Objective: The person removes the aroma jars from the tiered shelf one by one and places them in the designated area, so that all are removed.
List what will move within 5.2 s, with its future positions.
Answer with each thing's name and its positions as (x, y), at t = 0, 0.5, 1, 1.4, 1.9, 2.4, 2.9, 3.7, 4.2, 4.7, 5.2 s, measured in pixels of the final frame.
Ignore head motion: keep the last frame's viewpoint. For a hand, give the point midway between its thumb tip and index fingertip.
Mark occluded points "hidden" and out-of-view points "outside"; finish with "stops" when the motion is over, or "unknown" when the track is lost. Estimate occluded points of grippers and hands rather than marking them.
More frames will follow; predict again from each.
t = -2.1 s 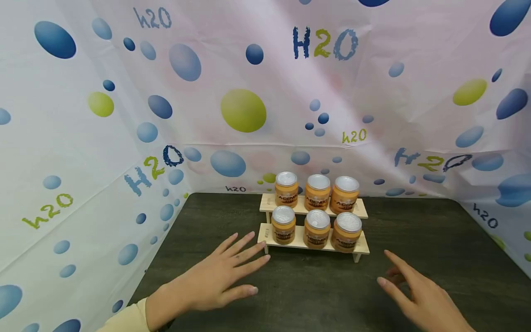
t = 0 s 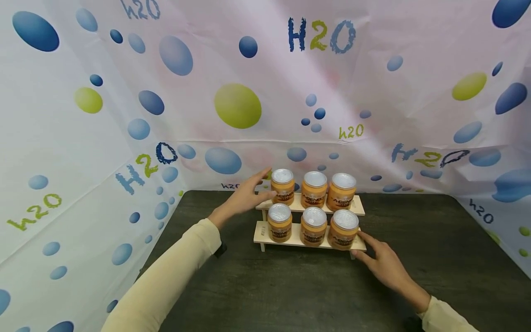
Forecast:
orange aroma jar with silver lid: (282, 186) (282, 186) (282, 186) (282, 187) (282, 186) (282, 187) (271, 181) (246, 182) (235, 188) (229, 190) (221, 189)
left hand: (272, 180) (278, 182) (280, 180) (285, 182) (285, 182) (286, 181) (274, 176) (250, 178) (239, 184) (232, 185) (225, 184)

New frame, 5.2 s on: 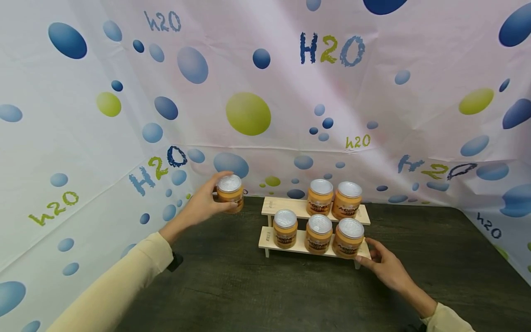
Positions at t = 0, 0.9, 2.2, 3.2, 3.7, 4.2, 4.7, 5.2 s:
orange aroma jar with silver lid: (230, 193) (220, 190) (216, 196) (239, 205) (244, 205) (244, 205) stops
left hand: (234, 188) (221, 185) (218, 193) (241, 203) (245, 203) stops

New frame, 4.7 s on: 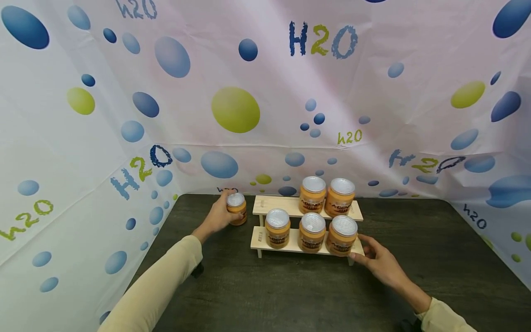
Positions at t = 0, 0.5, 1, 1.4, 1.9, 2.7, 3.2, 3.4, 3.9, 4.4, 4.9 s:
left hand: (238, 203) (239, 204) (238, 204) (239, 192) (265, 179) (306, 187) (313, 188) (315, 190) (319, 192) stops

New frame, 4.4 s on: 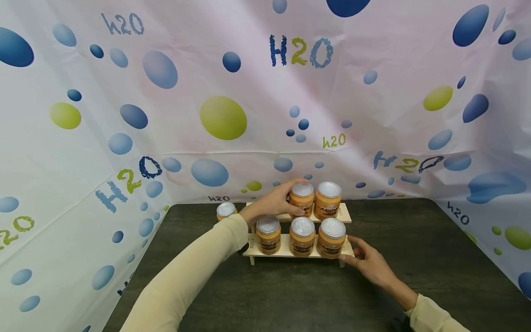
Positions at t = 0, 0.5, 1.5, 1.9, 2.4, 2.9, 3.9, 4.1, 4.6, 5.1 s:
orange aroma jar with silver lid: (302, 199) (302, 200) (297, 196) (292, 194) (285, 187) (275, 185) (258, 183) (254, 183) (243, 183) (234, 184)
left hand: (307, 196) (308, 196) (303, 191) (298, 186) (292, 181) (281, 180) (261, 177) (258, 177) (247, 177) (238, 178)

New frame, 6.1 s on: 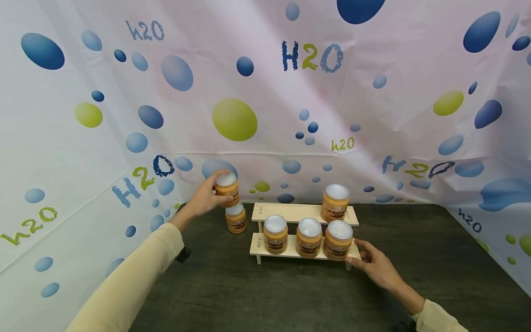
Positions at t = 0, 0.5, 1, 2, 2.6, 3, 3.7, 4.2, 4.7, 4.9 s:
orange aroma jar with silver lid: (227, 190) (220, 190) (215, 191) (210, 194) (210, 195) (209, 195) (206, 197) (206, 199) stops
left hand: (230, 183) (223, 184) (217, 185) (212, 187) (211, 188) (210, 188) (208, 191) (209, 192) stops

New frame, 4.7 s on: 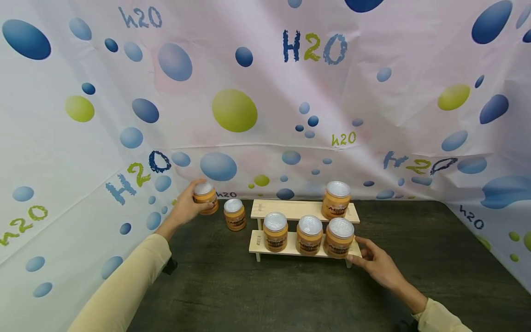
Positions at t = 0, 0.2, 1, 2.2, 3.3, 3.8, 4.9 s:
orange aroma jar with silver lid: (206, 198) (206, 200) (209, 208) (209, 214) stops
left hand: (207, 191) (207, 193) (209, 201) (211, 207) (209, 208) (200, 190) (290, 177)

